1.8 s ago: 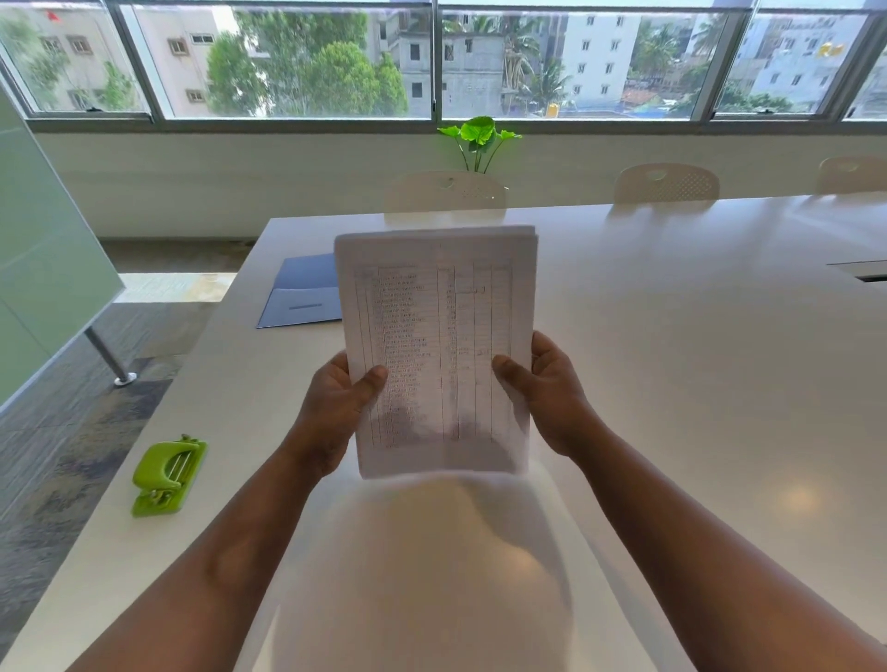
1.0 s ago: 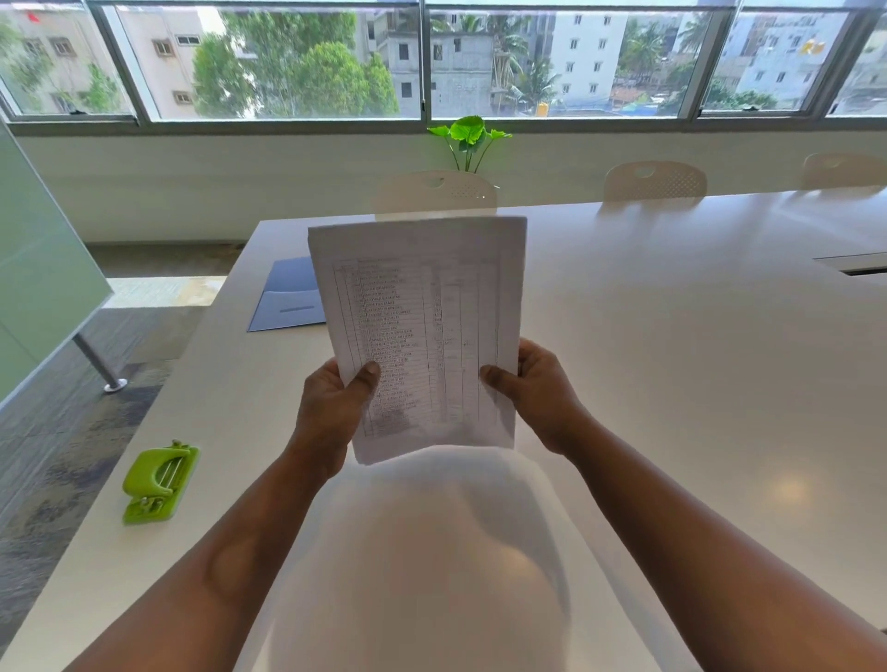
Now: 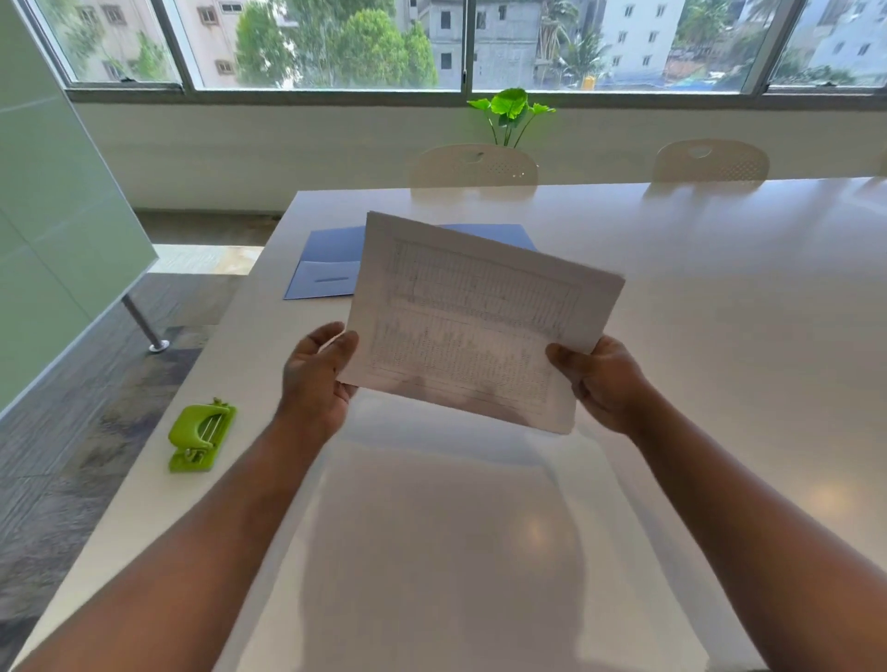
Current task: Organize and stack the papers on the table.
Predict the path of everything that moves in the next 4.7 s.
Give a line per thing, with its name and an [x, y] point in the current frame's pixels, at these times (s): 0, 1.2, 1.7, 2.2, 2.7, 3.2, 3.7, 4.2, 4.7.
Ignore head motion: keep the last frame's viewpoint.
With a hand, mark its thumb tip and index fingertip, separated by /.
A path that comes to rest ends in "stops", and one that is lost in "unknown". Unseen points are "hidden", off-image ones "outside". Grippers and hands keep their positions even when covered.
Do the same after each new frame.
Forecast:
stack of printed white papers: [475, 324] [474, 337] [473, 344] [476, 345] [462, 337] [457, 397] [470, 410] [490, 378] [484, 386]
left hand: [358, 341]/[349, 328] [382, 350]/[384, 332] [379, 358]/[381, 340] [390, 366]/[392, 346] [370, 321]/[374, 310] [398, 324]/[403, 327] [412, 321]/[409, 297] [429, 377]/[438, 373] [424, 380]/[433, 372]
right hand: [549, 354]/[541, 335] [542, 376]/[537, 353] [543, 385]/[535, 356] [542, 393]/[535, 363] [546, 385]/[540, 349] [508, 357]/[510, 333] [511, 382]/[506, 380] [537, 371]/[527, 362] [520, 383]/[512, 367]

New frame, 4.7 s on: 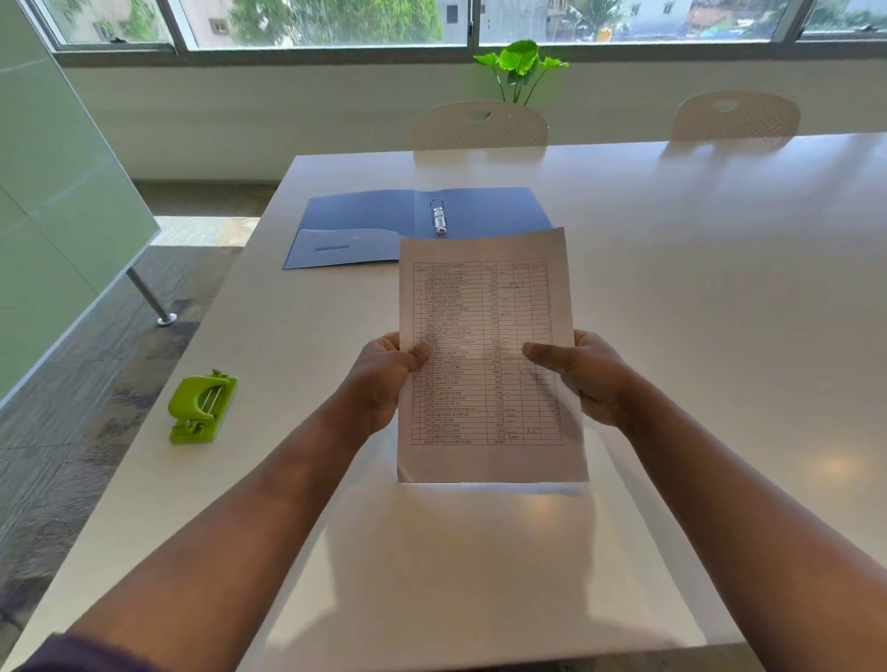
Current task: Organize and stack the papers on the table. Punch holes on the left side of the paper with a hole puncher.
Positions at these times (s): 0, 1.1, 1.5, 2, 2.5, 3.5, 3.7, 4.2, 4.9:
stack of printed white papers: [488, 356] [476, 359] [419, 367] [329, 383] [441, 354] [536, 374] [528, 371] [513, 368] [514, 369]
green hole punch: [202, 406] [202, 406] [202, 406] [177, 412] [292, 377] [442, 378] [441, 378] stops
left hand: [426, 351]/[435, 342] [381, 360]/[380, 365] [249, 354]/[239, 343] [190, 385]/[184, 402] [307, 356]/[301, 368] [427, 363]/[425, 372] stops
right hand: [526, 353]/[518, 336] [511, 348]/[498, 347] [450, 355]/[444, 356] [366, 366]/[361, 367] [479, 344]/[472, 345] [565, 362]/[558, 360] [558, 359]/[552, 357] [544, 355]/[539, 352] [545, 364]/[537, 360]

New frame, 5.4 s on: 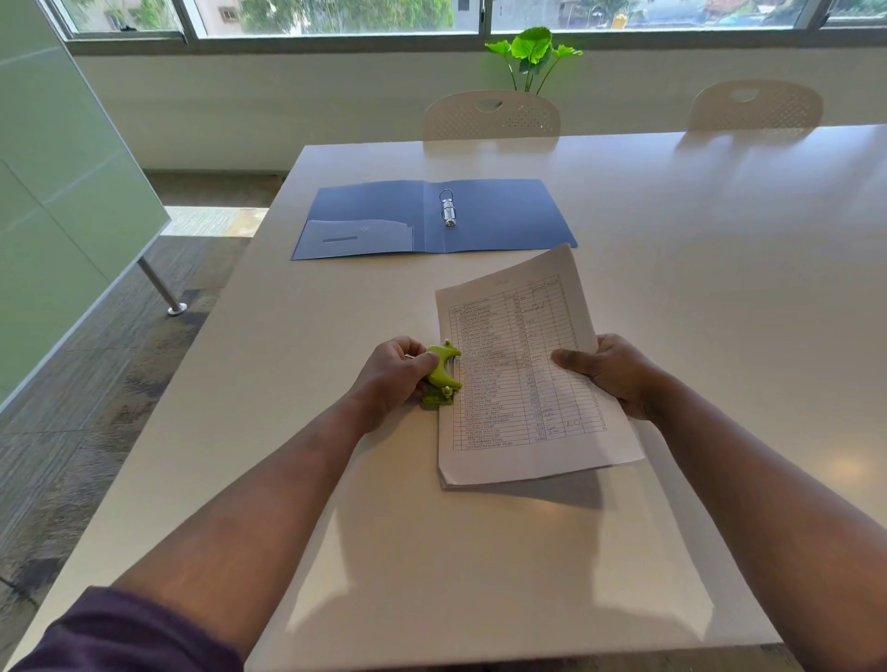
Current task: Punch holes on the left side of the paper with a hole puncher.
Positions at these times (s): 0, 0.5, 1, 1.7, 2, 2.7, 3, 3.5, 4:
left hand: [436, 354]/[430, 360] [435, 355]/[431, 361] [436, 355]/[432, 361] [440, 350]/[433, 362] [448, 362]/[419, 365] [443, 360]/[411, 387] [442, 360]/[409, 390] [446, 353]/[422, 370] [446, 353]/[424, 369]

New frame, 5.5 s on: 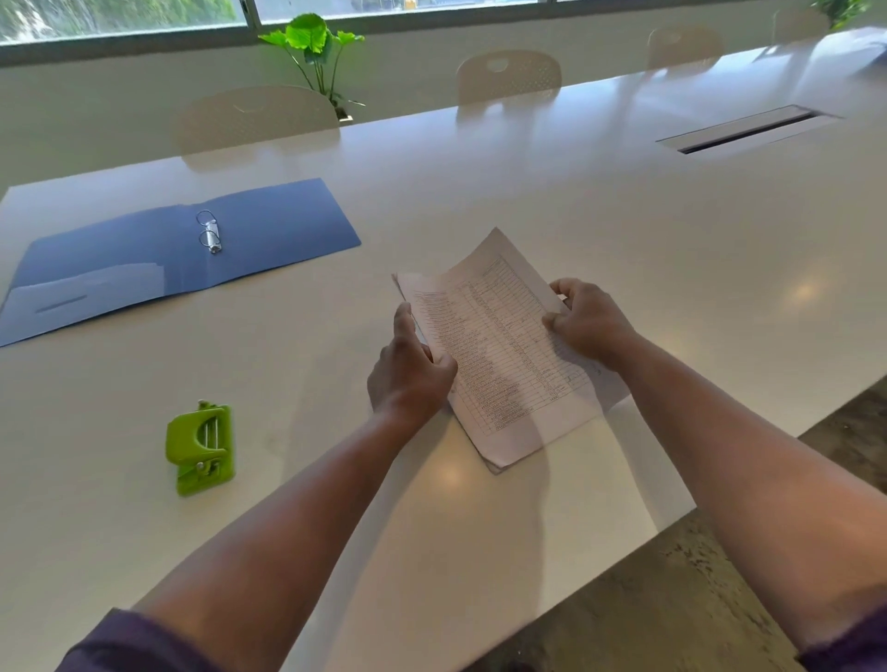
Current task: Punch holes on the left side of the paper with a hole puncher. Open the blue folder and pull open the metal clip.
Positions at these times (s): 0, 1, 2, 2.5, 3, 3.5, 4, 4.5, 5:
stack of printed white papers: [499, 346] [504, 350] [526, 334] stops
green hole punch: [202, 448] [202, 448] [206, 447] [208, 447] [27, 514] outside outside outside outside
left hand: [444, 354]/[407, 304] [442, 359]/[429, 367] [242, 405]/[244, 384] [175, 428]/[178, 449] outside outside outside outside outside
right hand: [546, 318]/[541, 297] [466, 351]/[482, 320] [278, 428]/[288, 370] [212, 491]/[217, 391] outside/[28, 464] outside outside outside [66, 444]/[102, 396]

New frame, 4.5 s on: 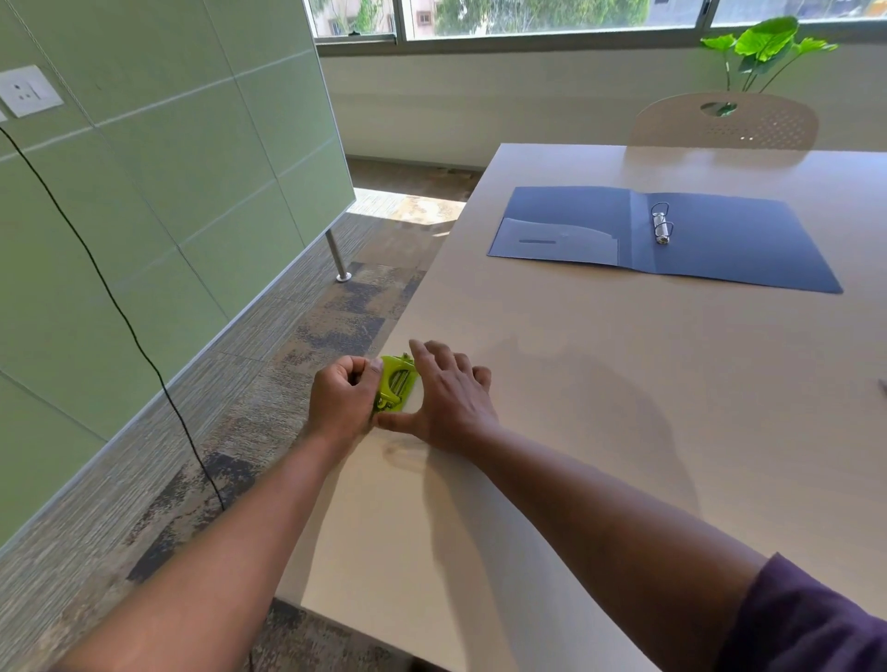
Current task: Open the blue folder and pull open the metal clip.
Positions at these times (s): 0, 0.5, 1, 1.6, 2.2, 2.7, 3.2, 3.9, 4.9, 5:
blue ring binder folder: [644, 231] [644, 231] [644, 231] [647, 231] [638, 268] [639, 303] [637, 346] [642, 415] [645, 473] [645, 472]
left hand: [378, 359]/[378, 379] [496, 351]/[495, 341] [617, 315]/[608, 314] [655, 291]/[629, 261] [638, 333]/[619, 310] [636, 376]/[613, 365] [640, 421]/[631, 395] [673, 454]/[661, 397] [687, 493]/[652, 437] [688, 490]/[652, 437]
right hand: [373, 416]/[415, 342] [556, 352]/[575, 327] [706, 333]/[717, 317] [706, 300]/[736, 270] [720, 324]/[727, 339] [745, 370]/[756, 392] [709, 372]/[720, 372] [679, 429]/[679, 430] [697, 489]/[691, 492] [699, 487]/[693, 493]

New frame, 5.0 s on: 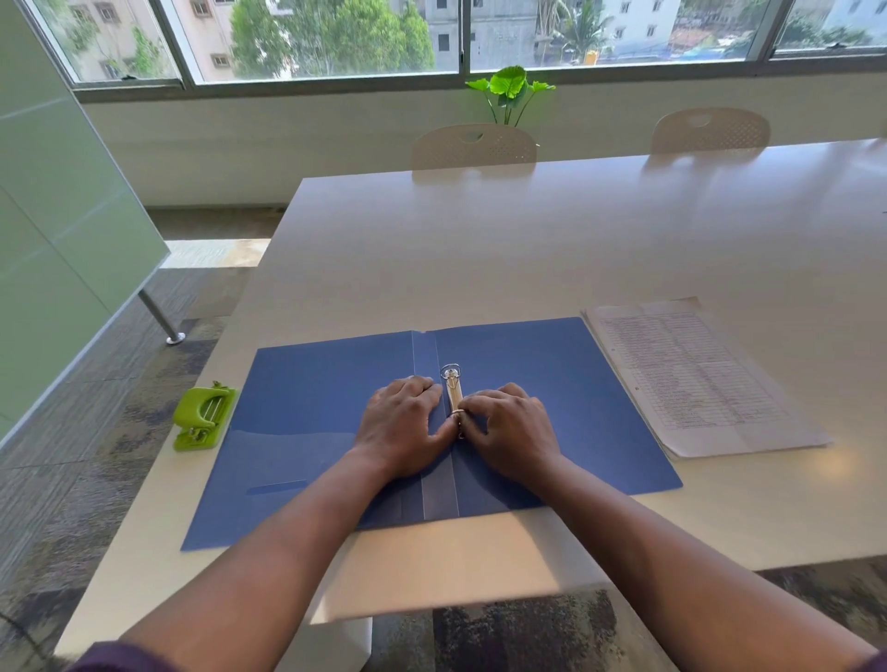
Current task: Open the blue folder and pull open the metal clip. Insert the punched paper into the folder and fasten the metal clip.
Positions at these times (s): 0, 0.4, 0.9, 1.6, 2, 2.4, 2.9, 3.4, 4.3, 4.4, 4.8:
stack of printed white papers: [696, 373] [696, 373] [696, 373] [696, 373] [696, 373] [696, 373] [696, 373] [696, 373] [663, 396] stops
blue ring binder folder: [434, 416] [433, 407] [431, 391] [429, 377] stops
left hand: [455, 415]/[437, 388] [454, 404]/[436, 378] [450, 388]/[433, 363] [446, 374]/[431, 352] [444, 372]/[432, 351] [450, 376]/[446, 345] [458, 381]/[455, 351] [560, 349]/[558, 330] [649, 384]/[628, 368] stops
right hand: [462, 410]/[467, 419] [459, 399]/[461, 399] [456, 383]/[458, 382] [454, 369]/[460, 357] [459, 369]/[466, 333] [457, 369]/[469, 343] [466, 386]/[463, 351] [599, 357]/[599, 346] [720, 360]/[754, 362] [718, 357]/[748, 362] [766, 360]/[744, 361]

